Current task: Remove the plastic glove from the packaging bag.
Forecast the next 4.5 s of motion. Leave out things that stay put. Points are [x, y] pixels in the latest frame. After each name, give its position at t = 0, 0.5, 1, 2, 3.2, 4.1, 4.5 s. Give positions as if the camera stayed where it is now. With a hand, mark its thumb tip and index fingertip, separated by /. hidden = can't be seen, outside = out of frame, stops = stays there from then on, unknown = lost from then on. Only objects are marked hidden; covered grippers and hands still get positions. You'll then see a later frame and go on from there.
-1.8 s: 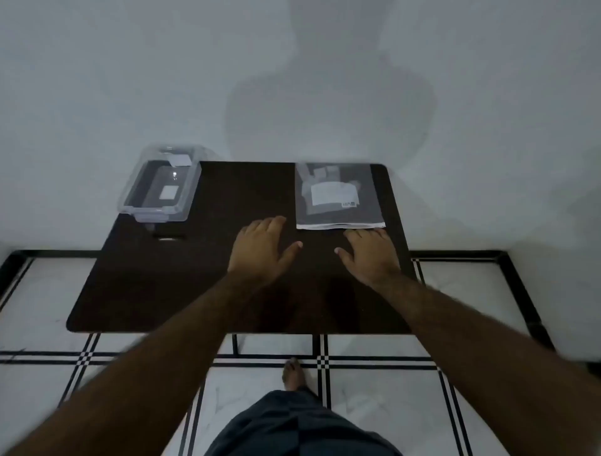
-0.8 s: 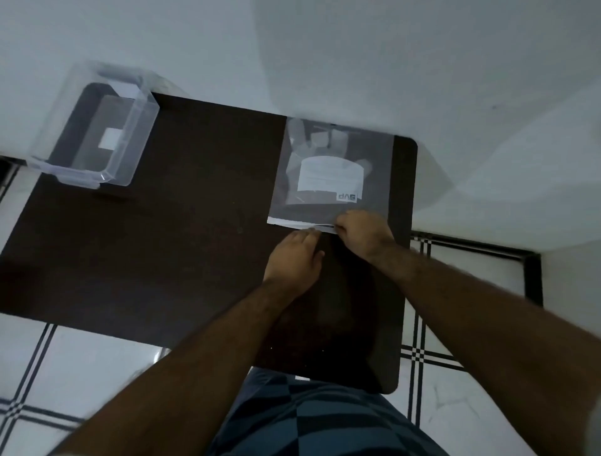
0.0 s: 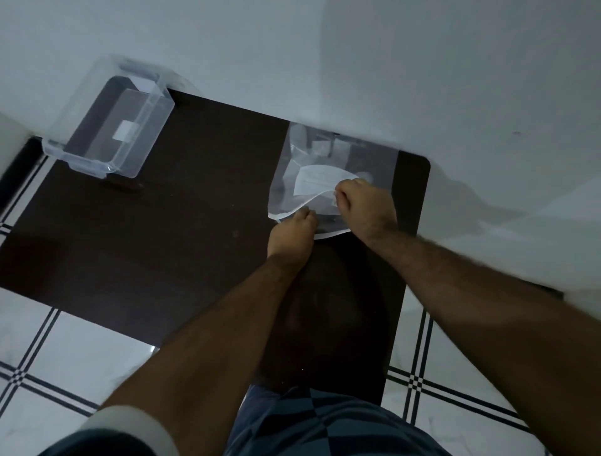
translucent zip packaging bag with white label: [331, 179] [327, 173] [329, 175] [309, 204] [330, 192] stops
clear plastic glove: [321, 174] [320, 170] [320, 178] [300, 247] [290, 288] [275, 309] [278, 306]
left hand: [307, 229]/[311, 218] [313, 208]/[311, 209] [321, 213]/[322, 206] [296, 284]/[297, 276] [268, 345]/[271, 325] [261, 365]/[269, 335] [212, 341]/[221, 331]
right hand: [338, 188]/[341, 194] [335, 179]/[338, 185] [337, 187]/[341, 192] [308, 226]/[315, 212] [310, 237]/[317, 212] [285, 296]/[290, 277] [241, 359]/[255, 345]

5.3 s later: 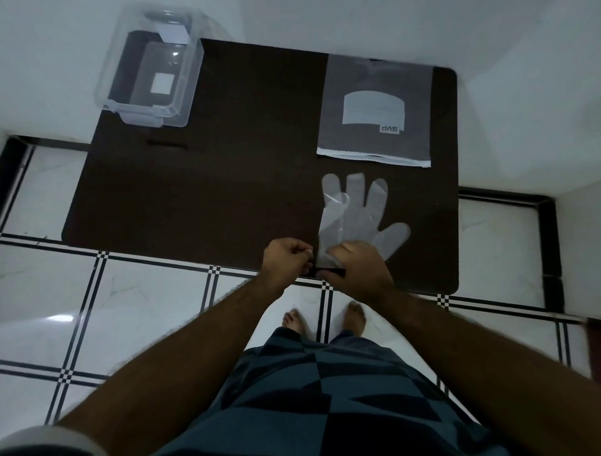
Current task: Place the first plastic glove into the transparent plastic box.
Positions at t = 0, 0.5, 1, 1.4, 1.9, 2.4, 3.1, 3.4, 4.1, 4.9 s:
left hand: [306, 255]/[310, 252] [300, 250]/[305, 248] [311, 201]/[317, 204] [298, 213]/[292, 205] [320, 257]/[314, 251] [326, 246]/[322, 243] [328, 246]/[324, 242] [322, 253]/[314, 246] [338, 276]/[334, 265] [342, 258]/[344, 231]
right hand: [320, 270]/[330, 257] [333, 247]/[333, 247] [337, 247]/[339, 246] [332, 250]/[333, 251] [334, 238]/[333, 242] [333, 245]/[332, 242] [339, 237]/[337, 238] [346, 233]/[344, 235] [357, 226]/[354, 226] [378, 204]/[375, 202]

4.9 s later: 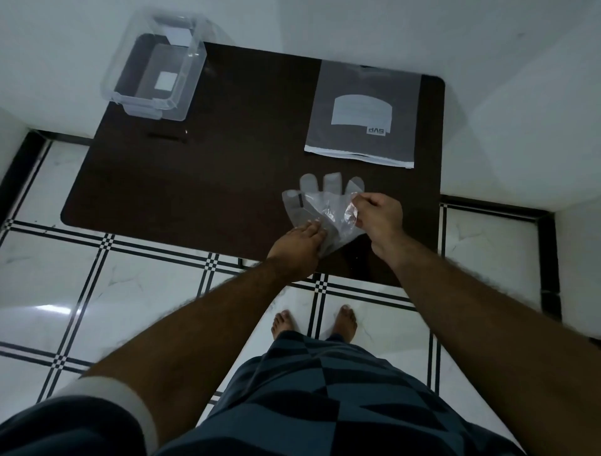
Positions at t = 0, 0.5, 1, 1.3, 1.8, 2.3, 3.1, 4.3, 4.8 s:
clear plastic glove: [331, 209] [350, 189] [368, 179] [384, 158] [411, 90] [402, 57] [257, 43] outside outside
left hand: [321, 249]/[325, 225] [321, 248]/[327, 225] [327, 241]/[336, 222] [332, 222]/[338, 202] [377, 59]/[388, 2] outside outside outside outside
right hand: [355, 198]/[353, 196] [382, 170]/[380, 170] [394, 140]/[391, 143] [410, 105]/[404, 112] [399, 21]/[392, 22] outside [270, 8]/outside outside outside

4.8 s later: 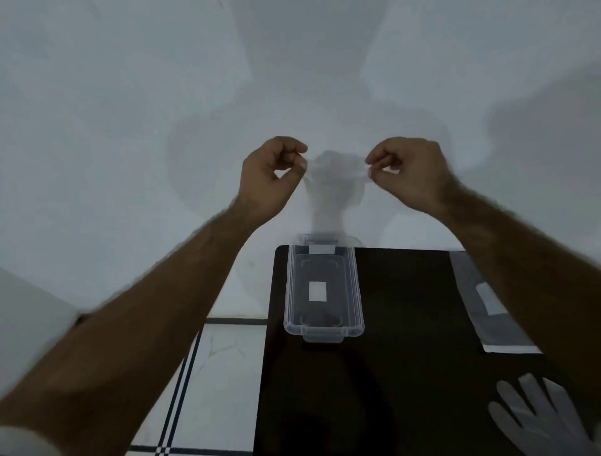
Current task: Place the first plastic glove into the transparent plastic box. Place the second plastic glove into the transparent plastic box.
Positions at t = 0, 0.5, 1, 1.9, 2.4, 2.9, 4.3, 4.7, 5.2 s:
clear plastic glove: [335, 193] [334, 218] [322, 278] [321, 288] [323, 288] [320, 289] [324, 294] stops
left hand: [298, 165]/[299, 155] [297, 256]/[305, 250] [301, 303]/[308, 298] [287, 293]/[296, 293] [298, 283]/[299, 260] [304, 292]/[302, 275] [430, 407]/[429, 397] outside outside
right hand: [377, 172]/[370, 164] [353, 258]/[342, 254] [339, 307]/[336, 303] [323, 308]/[314, 299] [325, 315]/[316, 304] [323, 317]/[312, 297] [489, 438]/[478, 427] outside outside

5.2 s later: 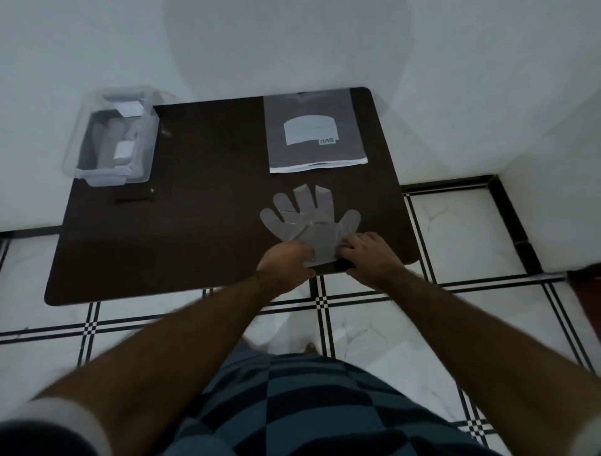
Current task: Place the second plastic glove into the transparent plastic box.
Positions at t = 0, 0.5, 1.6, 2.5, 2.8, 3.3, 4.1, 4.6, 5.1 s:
clear plastic glove: [313, 228] [319, 238] [172, 150] [49, 47] [36, 40] [94, 110] [112, 138] [111, 137] [116, 140]
left hand: [314, 270]/[313, 257] [301, 279]/[306, 279] [100, 112]/[104, 107] outside outside [53, 118]/[66, 121] [91, 167]/[99, 166] [89, 155]/[102, 156] [97, 164]/[98, 162]
right hand: [344, 270]/[334, 253] [352, 278]/[344, 268] [165, 102]/[161, 95] [55, 5]/outside [56, 39]/[54, 38] [110, 116]/[112, 119] [100, 159]/[120, 151] [120, 140]/[126, 143] [133, 150]/[138, 147]

